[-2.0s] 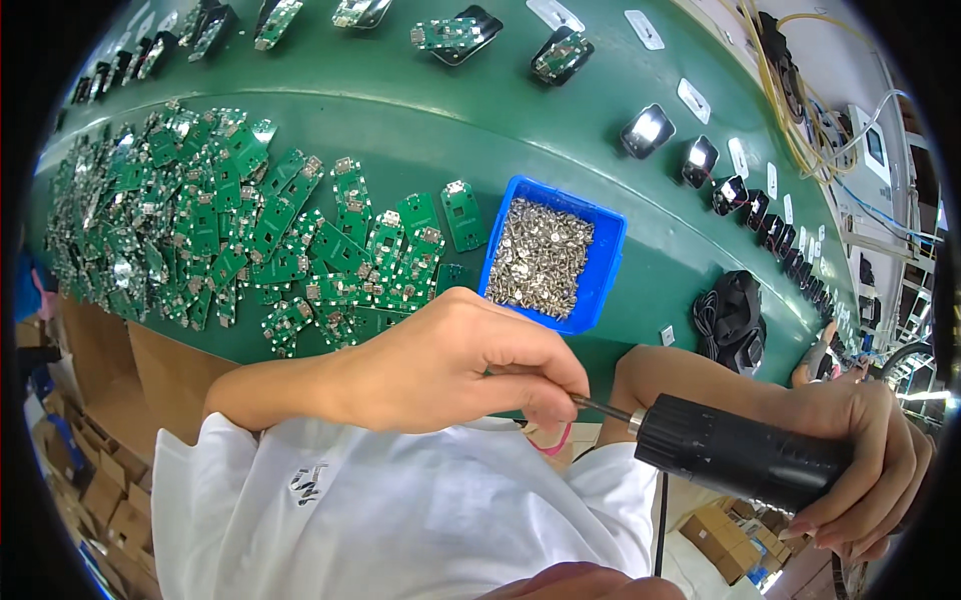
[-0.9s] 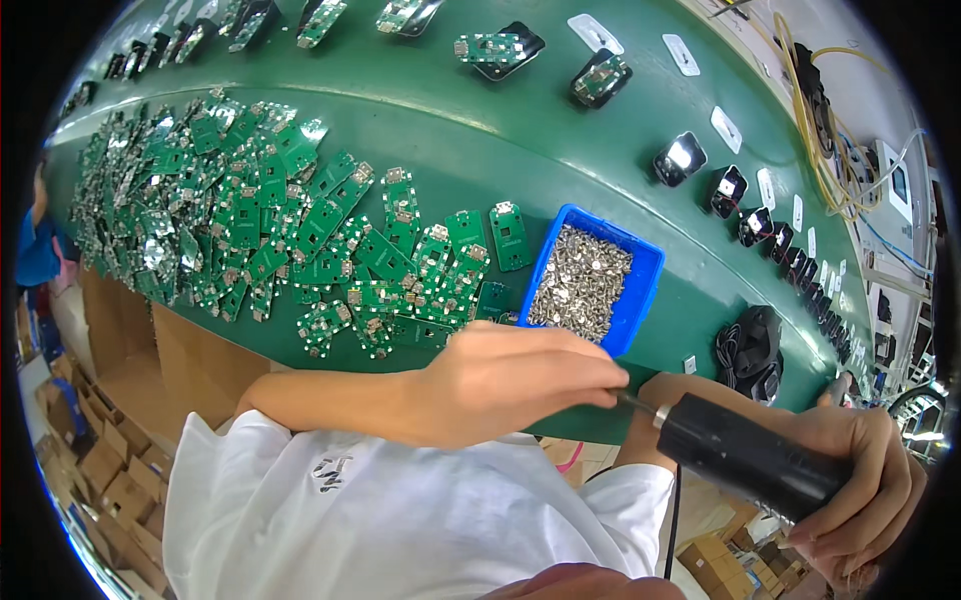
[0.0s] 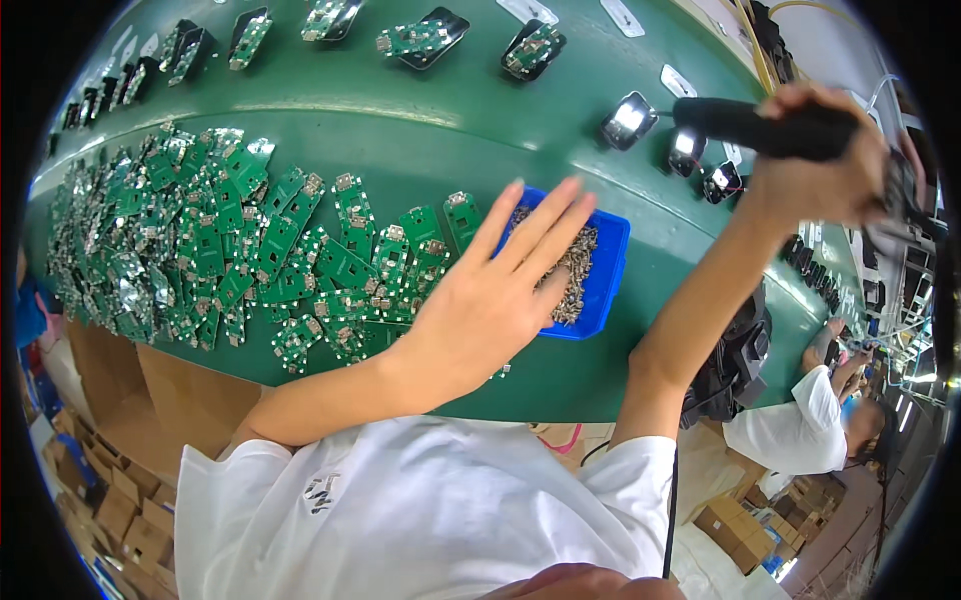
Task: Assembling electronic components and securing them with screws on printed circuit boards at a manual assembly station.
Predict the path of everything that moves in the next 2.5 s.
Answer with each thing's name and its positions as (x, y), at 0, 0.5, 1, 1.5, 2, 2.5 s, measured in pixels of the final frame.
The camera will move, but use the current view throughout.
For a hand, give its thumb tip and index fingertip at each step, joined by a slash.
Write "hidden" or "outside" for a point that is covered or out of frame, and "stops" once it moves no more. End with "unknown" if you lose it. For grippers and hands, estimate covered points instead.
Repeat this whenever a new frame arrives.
black electric screwdriver: (773, 129) (742, 99) (703, 88) (761, 132) (738, 114) (725, 108)
black plastic housing with shiny insert: (629, 120) (629, 120) (588, 114) (619, 111) stops
left hand: (554, 298)/(555, 268) (545, 294)/(543, 289) (555, 293)/(545, 292) (581, 183)/(599, 144) (605, 140)/(623, 96) (607, 139)/(620, 98)
right hand: (869, 143)/(868, 114) (793, 67)/(829, 74) (766, 74)/(717, 50) (850, 150)/(808, 93) (809, 103)/(770, 61) (800, 101)/(756, 58)

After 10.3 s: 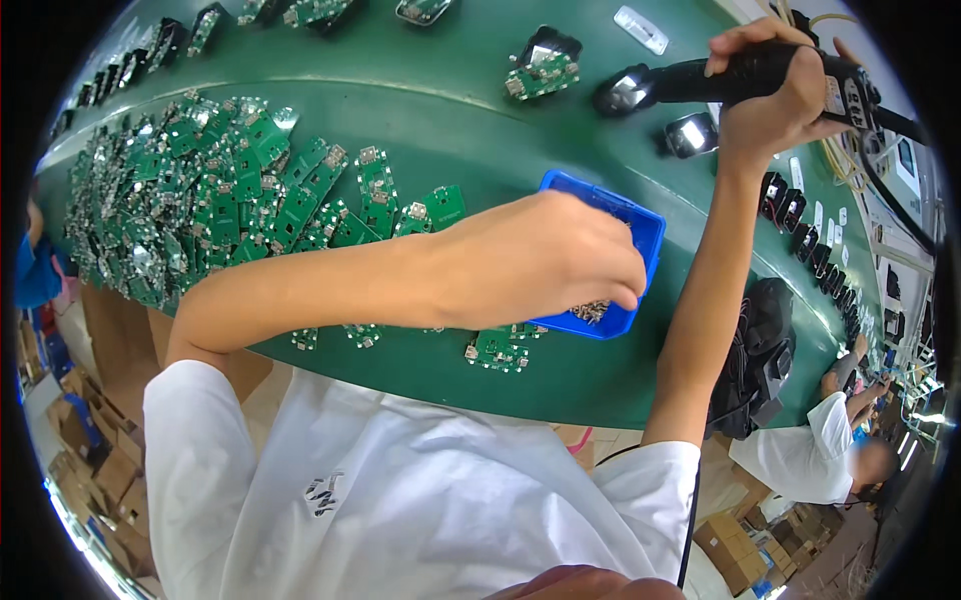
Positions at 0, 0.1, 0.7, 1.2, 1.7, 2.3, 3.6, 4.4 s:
black electric screwdriver: (751, 78) (774, 98) (851, 310) (844, 287) (808, 128) (764, 105) (856, 331) (848, 219)
black plastic housing with shiny insert: (623, 91) (645, 95) (635, 84) stops
left hand: (612, 295)/(620, 294) (635, 277)/(645, 276) (701, 262)/(715, 232) (691, 242)/(707, 210) (631, 251)/(652, 237) (591, 283)/(599, 273) (709, 278)/(724, 247) (660, 187)/(688, 112)
right hand: (806, 51)/(760, 16) (856, 110)/(814, 61) unknown

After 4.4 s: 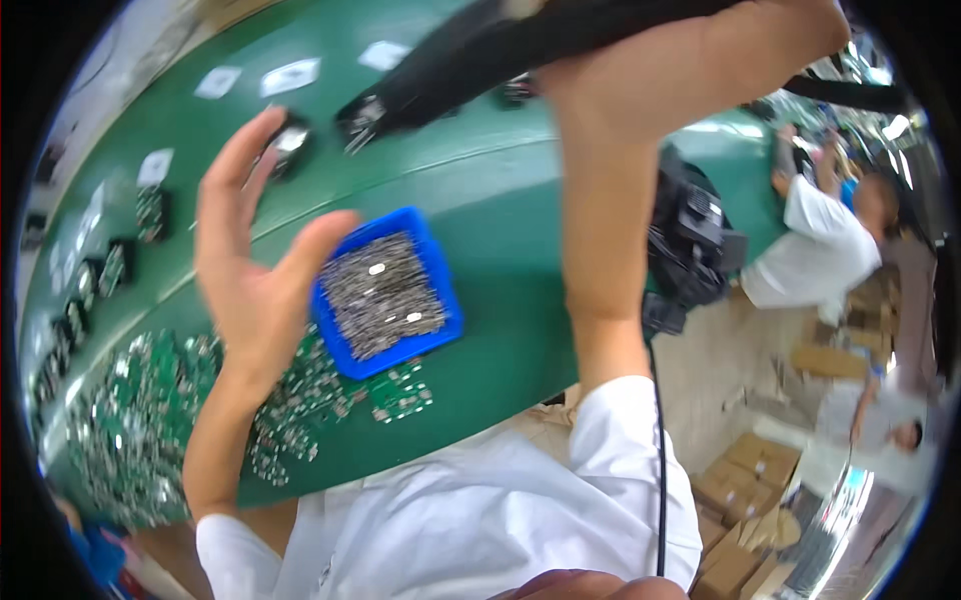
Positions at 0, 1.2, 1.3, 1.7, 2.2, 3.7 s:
black electric screwdriver: (518, 37) (513, 1) (531, 9) (697, 181) (729, 259) (572, 27)
left hand: (359, 206)/(317, 136) (406, 308)/(407, 295) (406, 311)/(405, 295) (420, 283)/(419, 248) (449, 335)/(450, 294) (419, 298)/(406, 294)

